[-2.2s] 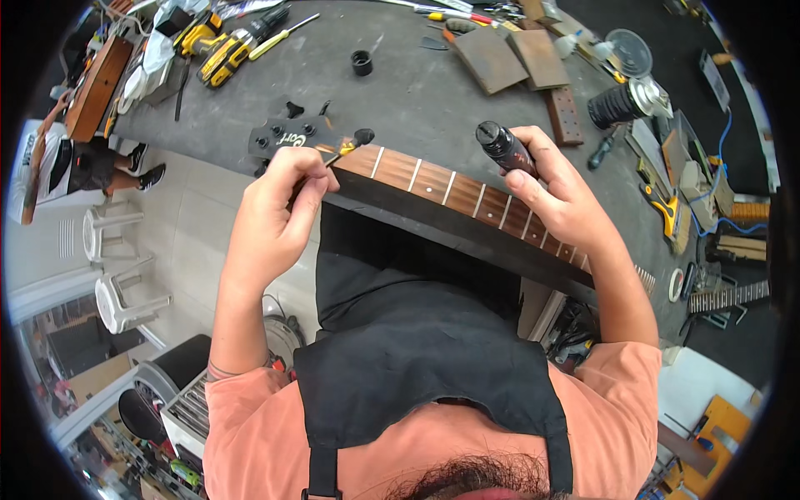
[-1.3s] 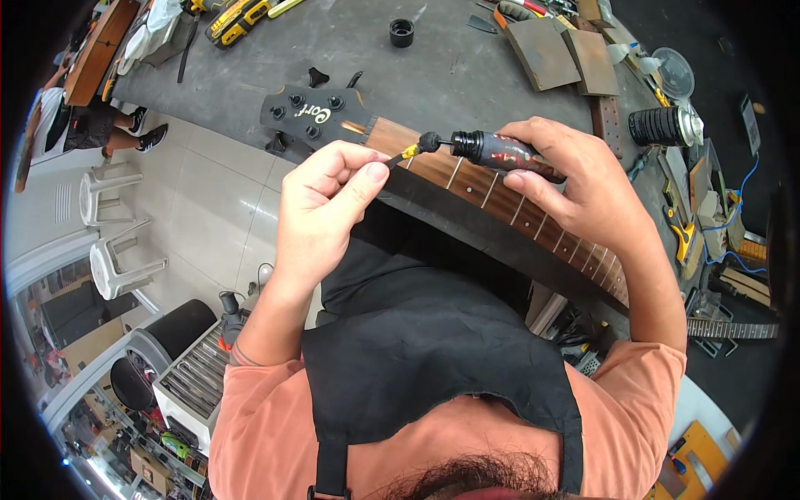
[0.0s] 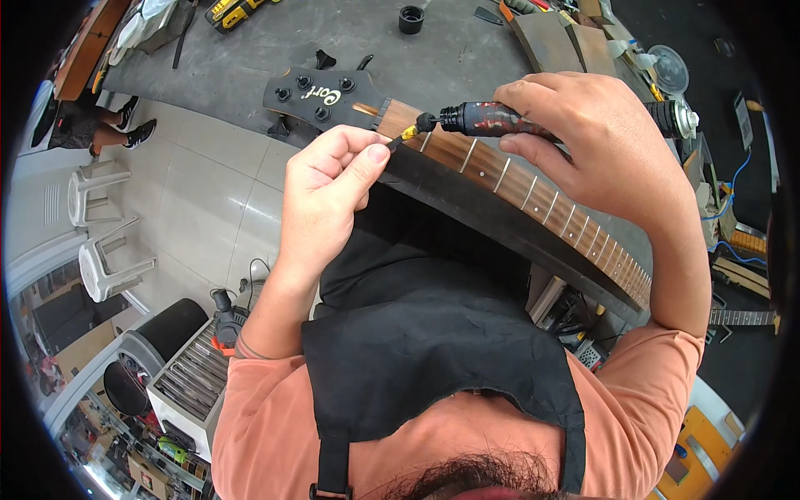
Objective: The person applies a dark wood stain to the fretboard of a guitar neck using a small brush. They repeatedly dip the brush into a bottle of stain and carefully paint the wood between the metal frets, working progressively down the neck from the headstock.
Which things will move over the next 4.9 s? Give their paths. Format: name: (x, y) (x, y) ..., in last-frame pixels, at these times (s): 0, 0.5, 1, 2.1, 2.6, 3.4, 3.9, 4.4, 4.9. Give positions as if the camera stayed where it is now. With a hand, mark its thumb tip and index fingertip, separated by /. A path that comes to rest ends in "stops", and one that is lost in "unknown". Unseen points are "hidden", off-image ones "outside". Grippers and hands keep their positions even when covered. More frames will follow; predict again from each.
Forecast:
small brush with yellow tape: (408, 134) (404, 134) (404, 134) (402, 142) (403, 144) (403, 145) (383, 135) (386, 143) (394, 150)
dark stain bottle: (500, 120) (495, 117) (492, 117) (489, 123) (490, 125) (492, 126) (525, 123) (539, 121) (547, 125)
left hand: (381, 146)/(388, 143) (379, 146)/(386, 143) (378, 146)/(385, 144) (377, 151)/(386, 150) (379, 152)/(385, 152) (378, 154)/(386, 154) (361, 149)/(360, 139) (358, 161)/(370, 147) (368, 171)/(381, 159)
right hand: (524, 138)/(516, 103) (523, 135)/(513, 100) (521, 136)/(513, 101) (519, 140)/(508, 103) (519, 141)/(508, 103) (523, 145)/(511, 104) (528, 146)/(519, 109) (531, 137)/(535, 104) (533, 141)/(536, 115)

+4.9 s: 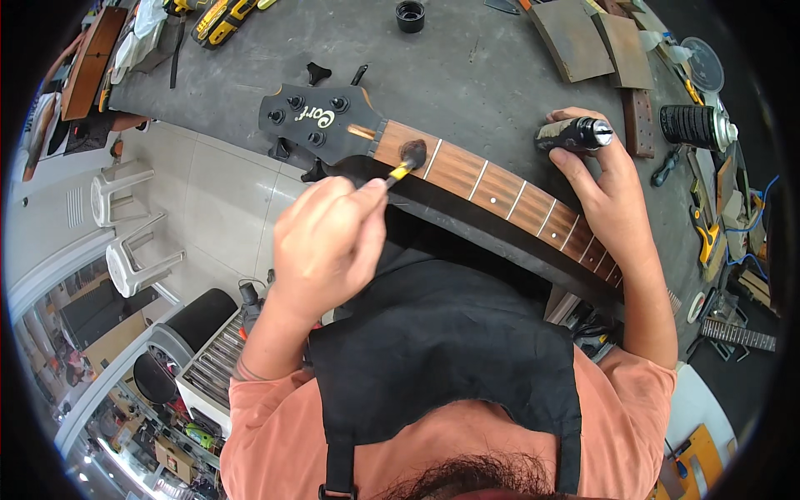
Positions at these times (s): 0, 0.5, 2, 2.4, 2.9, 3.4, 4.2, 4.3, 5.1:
small brush with yellow tape: (398, 174) (412, 153) (384, 167) (375, 175) (411, 185) (410, 194) (415, 177) (414, 178) (418, 158)
left hand: (371, 195)/(381, 187) (393, 190)/(395, 172) (370, 200)/(371, 178) (362, 211)/(364, 193) (390, 216)/(392, 197) (382, 215)/(387, 204) (378, 201)/(377, 186) (382, 203)/(383, 187) (389, 195)/(401, 182)

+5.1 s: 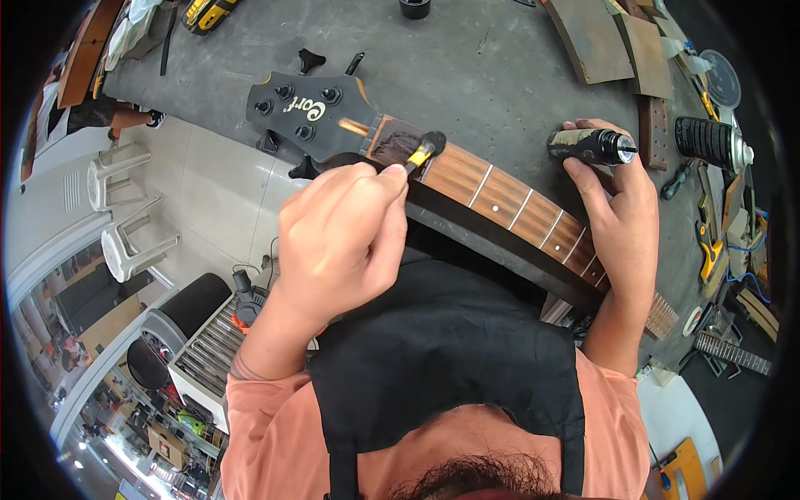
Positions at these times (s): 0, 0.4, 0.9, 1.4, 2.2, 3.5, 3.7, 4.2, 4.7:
small brush with yellow tape: (416, 159) (416, 162) (406, 199) (419, 153) (355, 176) (381, 172) (387, 169) (402, 187) (416, 163)
dark stain bottle: (590, 146) (590, 148) (588, 144) (589, 146) (529, 134) (482, 118) (481, 124) (555, 110) (605, 125)
left hand: (383, 196)/(396, 185) (383, 197)/(391, 181) (373, 222)/(386, 206) (387, 195)/(399, 176) (330, 199)/(330, 181) (358, 198)/(353, 186) (363, 195)/(360, 185) (379, 207)/(383, 194) (385, 193)/(397, 185)
right hand: (573, 161)/(581, 129) (573, 162)/(580, 130) (574, 161)/(581, 129) (574, 160)/(583, 127) (548, 157)/(527, 113) (542, 115)/(457, 88) (538, 119)/(454, 92) (573, 136)/(546, 76) (586, 149)/(602, 101)

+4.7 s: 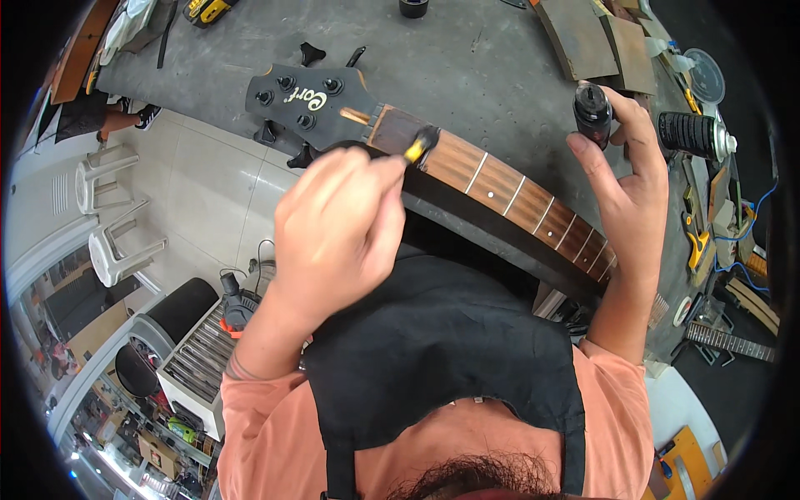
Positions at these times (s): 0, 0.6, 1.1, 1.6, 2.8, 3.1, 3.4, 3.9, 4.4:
small brush with yellow tape: (414, 151) (382, 129) (371, 159) (369, 192) (364, 205) (363, 205) (364, 204) stops
dark stain bottle: (592, 116) (589, 115) (586, 119) (500, 126) (431, 123) (433, 118) (445, 99) stops
left hand: (383, 182)/(397, 172) (364, 176)/(371, 152) (356, 185)/(362, 174) (342, 214)/(343, 207) (342, 229)/(336, 220) (341, 230)/(336, 220) (341, 226)/(336, 219) stops
right hand: (575, 139)/(589, 94) (568, 139)/(586, 96) (565, 144)/(581, 99) (522, 152)/(494, 94) (483, 133)/(410, 88) (487, 124)/(413, 80) (496, 110)/(421, 64) stops

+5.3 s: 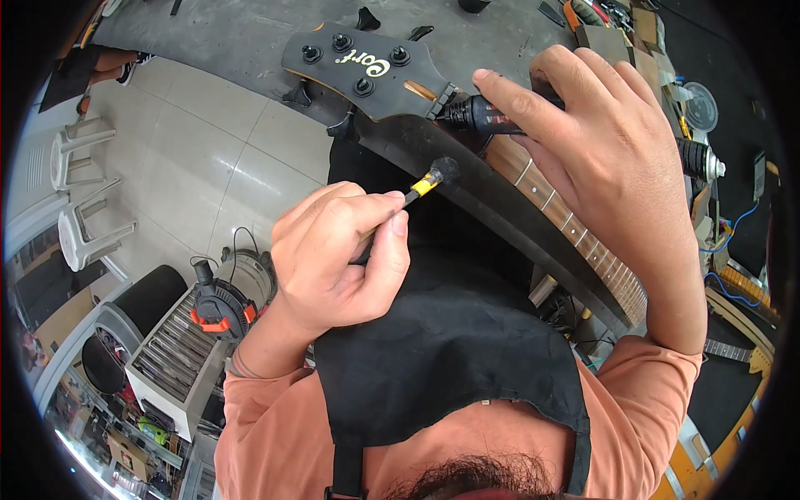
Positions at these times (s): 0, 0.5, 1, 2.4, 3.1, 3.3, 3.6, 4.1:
small brush with yellow tape: (421, 187) (420, 189) (420, 175) (426, 150) (446, 110) (436, 129) (442, 136) (445, 133)
dark stain bottle: (500, 116) (498, 118) (525, 119) (605, 113) (602, 113) (600, 114) stops
left hand: (385, 210)/(393, 201) (387, 211)/(392, 204) (391, 195)/(401, 186) (393, 179)/(420, 161) (413, 165)/(447, 128) (414, 175)/(446, 138) (416, 171)/(436, 139) (419, 171)/(432, 145)
right hand: (539, 135)/(491, 82) (537, 135)/(482, 80) (565, 141)/(525, 83) (589, 123)/(603, 96) (584, 125)/(598, 97) (581, 125)/(597, 98) stops

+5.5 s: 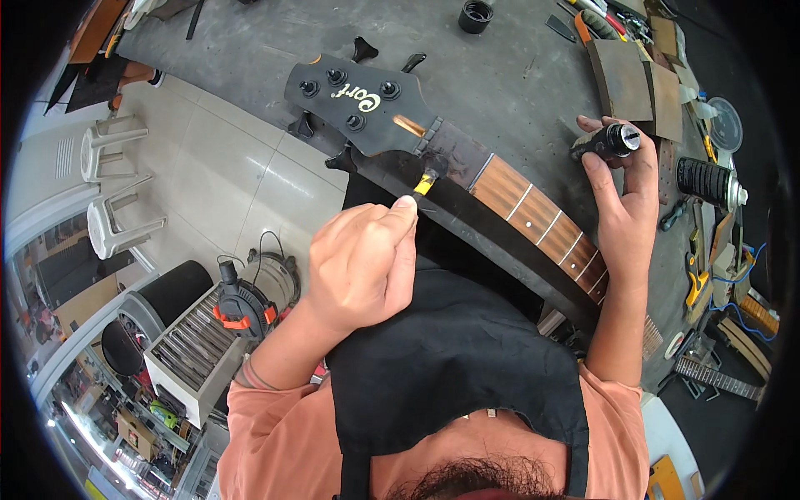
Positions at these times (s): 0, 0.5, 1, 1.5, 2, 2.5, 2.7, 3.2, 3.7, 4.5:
small brush with yellow tape: (422, 186) (418, 190) (371, 186) (399, 181) (411, 179) (450, 143) (446, 156) (449, 190) (459, 203) (446, 191)
left hand: (399, 209)/(408, 202) (395, 209)/(403, 207) (355, 212)/(371, 208) (369, 208)/(393, 204) (392, 217)/(406, 205) (429, 194)/(435, 171) (419, 186)/(435, 171) (419, 218)/(436, 197) (420, 229)/(440, 212) (409, 231)/(434, 212)

